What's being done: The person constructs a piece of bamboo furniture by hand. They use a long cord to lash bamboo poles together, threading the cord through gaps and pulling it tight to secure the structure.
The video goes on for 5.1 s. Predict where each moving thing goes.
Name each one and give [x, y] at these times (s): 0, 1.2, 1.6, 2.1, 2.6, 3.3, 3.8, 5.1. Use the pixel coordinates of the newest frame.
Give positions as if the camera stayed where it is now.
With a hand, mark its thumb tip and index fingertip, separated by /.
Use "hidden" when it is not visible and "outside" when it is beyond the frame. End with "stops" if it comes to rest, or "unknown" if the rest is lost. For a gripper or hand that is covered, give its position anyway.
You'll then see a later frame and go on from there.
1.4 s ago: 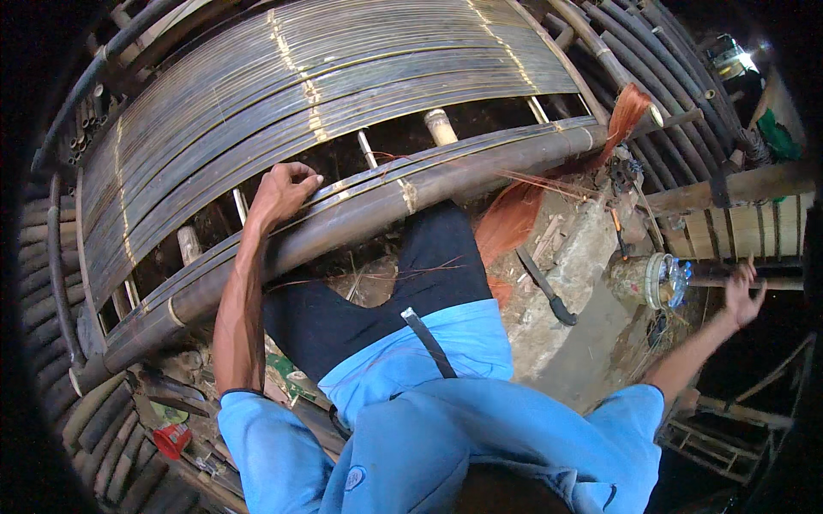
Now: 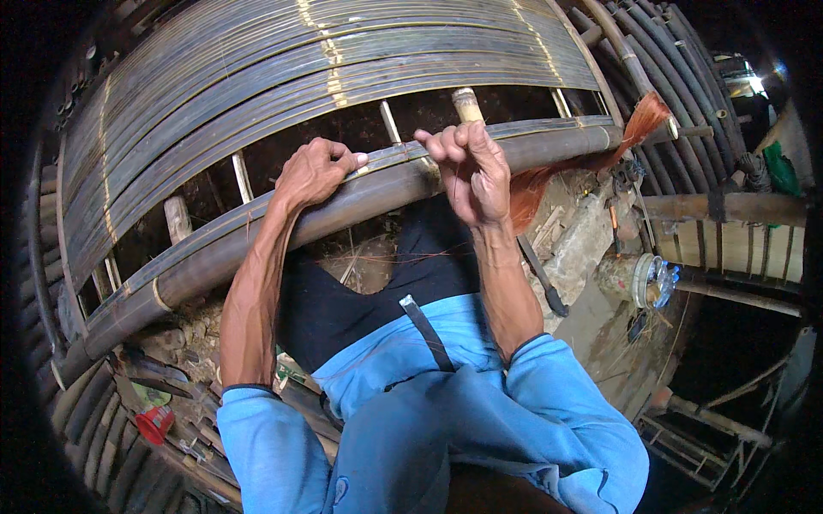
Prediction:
thin orange cord: [248, 229] [258, 242] [145, 346] [259, 226] [246, 186] [137, 306] [234, 246] [142, 377]
left hand: [365, 158]/[351, 168] [260, 278]/[266, 282] [105, 441]/[102, 431] [244, 181]/[242, 173] [237, 192]/[218, 134] unknown
right hand: [483, 125]/[457, 146] [353, 250]/[357, 232] [314, 173]/[318, 161] [264, 179]/[265, 167] [258, 161]/[253, 166] [261, 122]/[269, 116] [280, 148]/[289, 136] [234, 329]/[266, 304]

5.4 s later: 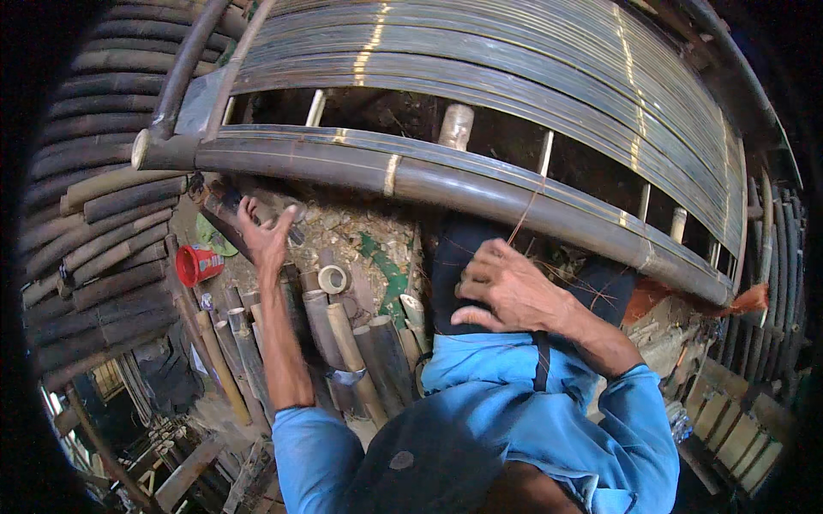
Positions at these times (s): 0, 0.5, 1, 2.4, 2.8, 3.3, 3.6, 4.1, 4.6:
thin orange cord: hidden [261, 164] [263, 150] [315, 117] [317, 119] [411, 232] [364, 252] [542, 117] [293, 162]
left hand: [290, 206]/[260, 195] [151, 275]/[157, 264] [131, 194]/[142, 211] [314, 110]/[314, 104] [263, 137]/[264, 103] [252, 92]/[264, 50] unknown
right hand: [460, 319]/[475, 298] [467, 174]/[474, 166] [365, 122]/[375, 118] [335, 118]/[336, 116] [374, 76]/[358, 85] [316, 211]/[280, 96] [349, 241]/[314, 93] unknown

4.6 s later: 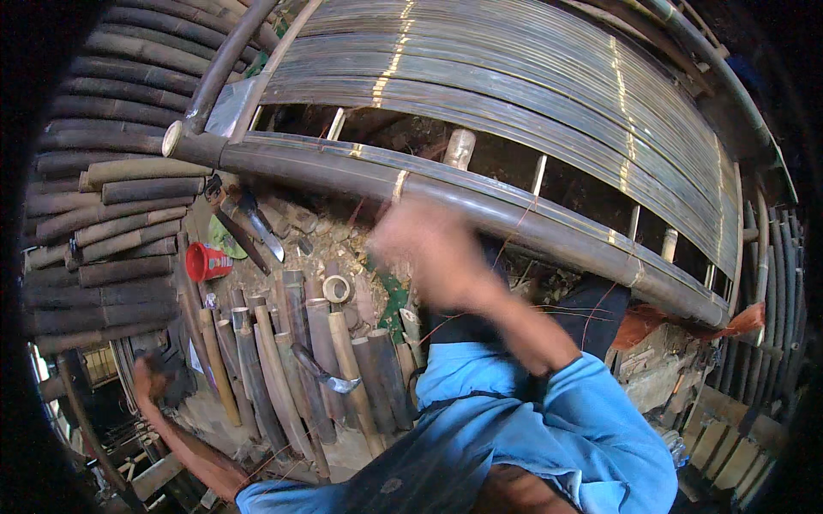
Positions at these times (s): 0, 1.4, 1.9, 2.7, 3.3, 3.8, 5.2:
thin orange cord: [309, 173] [293, 169] [313, 152] hidden hidden hidden [316, 166]
long thin bamboo slat: hidden [488, 129] [472, 157] [464, 160] [647, 228] [650, 243] [458, 154]
left hand: [164, 357]/[152, 343] [217, 213]/[228, 228] [284, 171]/[263, 166] [330, 132]/[308, 125] [463, 174]/[457, 147] [426, 158]/[407, 152] [332, 196]/[337, 196]
right hand: [415, 231]/[415, 230] [602, 182]/[604, 168] [567, 204]/[567, 188] [573, 214]/[576, 209] [658, 231]/[666, 235] [669, 244]/[670, 263] [583, 195]/[595, 175]

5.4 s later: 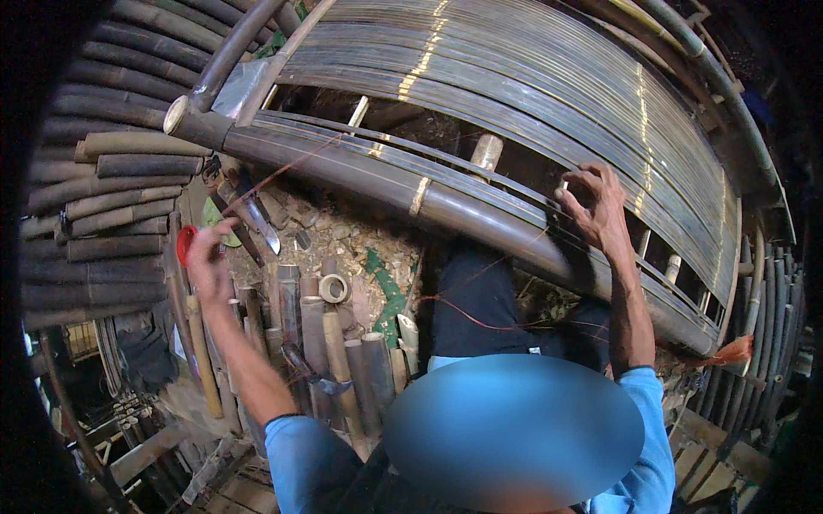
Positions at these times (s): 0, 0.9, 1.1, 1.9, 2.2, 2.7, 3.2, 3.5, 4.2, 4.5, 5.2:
thin orange cord: [489, 267] [489, 267] [489, 267] [489, 267] [489, 267] [489, 267] [489, 267] [489, 267] [548, 278] [548, 179] [602, 215]
thin orange cord: [276, 173] [347, 128] [337, 135] [302, 159] [307, 174] [323, 153] [327, 141] [351, 144] stops
long thin bamboo slat: [476, 170] [476, 170] [476, 170] [476, 170] [476, 170] [498, 185] [503, 187] [573, 225] stops
left hand: [213, 238]/[222, 228] [346, 116]/[346, 105] [313, 120]/[316, 98] [143, 339]/[144, 335] [166, 426]/[161, 433] [325, 175]/[328, 176] [210, 162]/[223, 189] [216, 212]/[220, 222] [437, 239]/[432, 251] [429, 139]/[420, 141] [522, 173]/[516, 166]
right hand: [562, 194]/[573, 178] [363, 120]/[372, 124] [383, 104]/[375, 113] [412, 94]/[414, 91] [390, 134]/[398, 138] [403, 142]/[420, 157] [411, 140]/[421, 152] [458, 146]/[459, 141] [549, 327]/[549, 284] [571, 213]/[569, 198] [646, 240]/[630, 238]

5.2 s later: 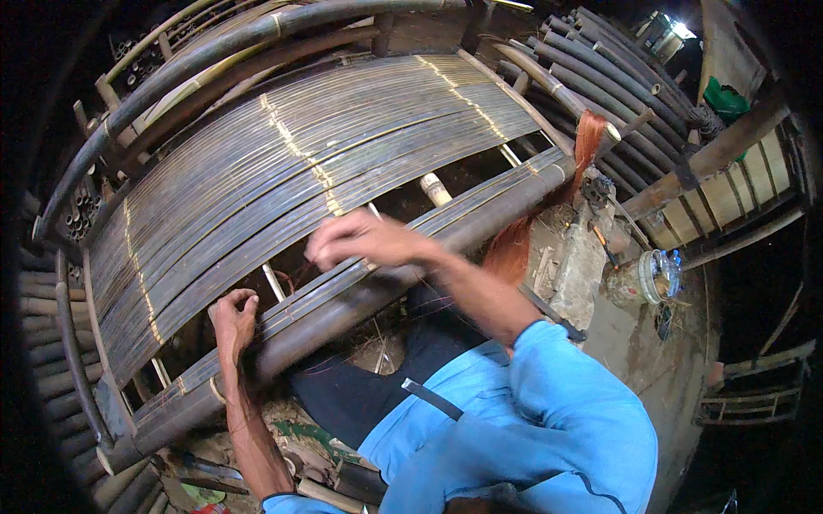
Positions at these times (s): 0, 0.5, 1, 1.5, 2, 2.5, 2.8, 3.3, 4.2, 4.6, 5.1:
thin orange cord: [427, 292] [427, 292] [427, 292] [427, 292] [427, 292] [427, 281] [359, 271] [431, 299] [378, 344] [369, 370] [315, 247]
thin orange cord: [283, 285] [430, 195] [264, 377] [291, 419] [265, 358] [281, 328] stops
left hand: [253, 298]/[251, 295] [290, 298]/[297, 273] [236, 413]/[249, 412] [279, 444]/[282, 462] [204, 496]/[208, 491] unknown
right hand: [323, 257]/[319, 267] [762, 158]/[747, 144] [491, 145]/[480, 140] [292, 405]/[298, 377] [326, 429]/[301, 388] [441, 292]/[444, 286] [416, 274]/[423, 262] [359, 251]/[357, 246] [411, 367]/[415, 360] [409, 305]/[384, 281] [404, 222]/[397, 212]

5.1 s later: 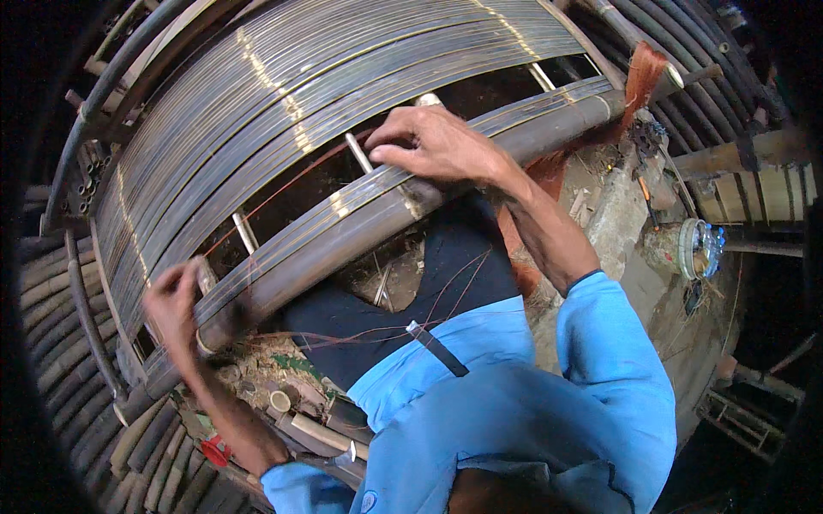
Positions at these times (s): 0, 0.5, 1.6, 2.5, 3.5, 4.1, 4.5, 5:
thin orange cord: [289, 186] [364, 132] [432, 142] [422, 194] [467, 274] stops
thin orange cord: hidden hidden hidden hidden [538, 125] [566, 113] [511, 75] [541, 68]
left hand: [192, 264]/[190, 265] [358, 162]/[359, 171] [364, 175]/[356, 190] [359, 183]/[349, 201] [336, 192]/[325, 209] [548, 160]/[539, 123] [464, 90]/[460, 100] [506, 102]/[497, 104]
right hand: [381, 157]/[376, 143] [379, 154]/[382, 153] [701, 281]/[710, 285] [412, 157]/[399, 174] [506, 141]/[515, 131] [557, 121]/[552, 117] [569, 66]/[564, 62] [558, 84]/[556, 90]

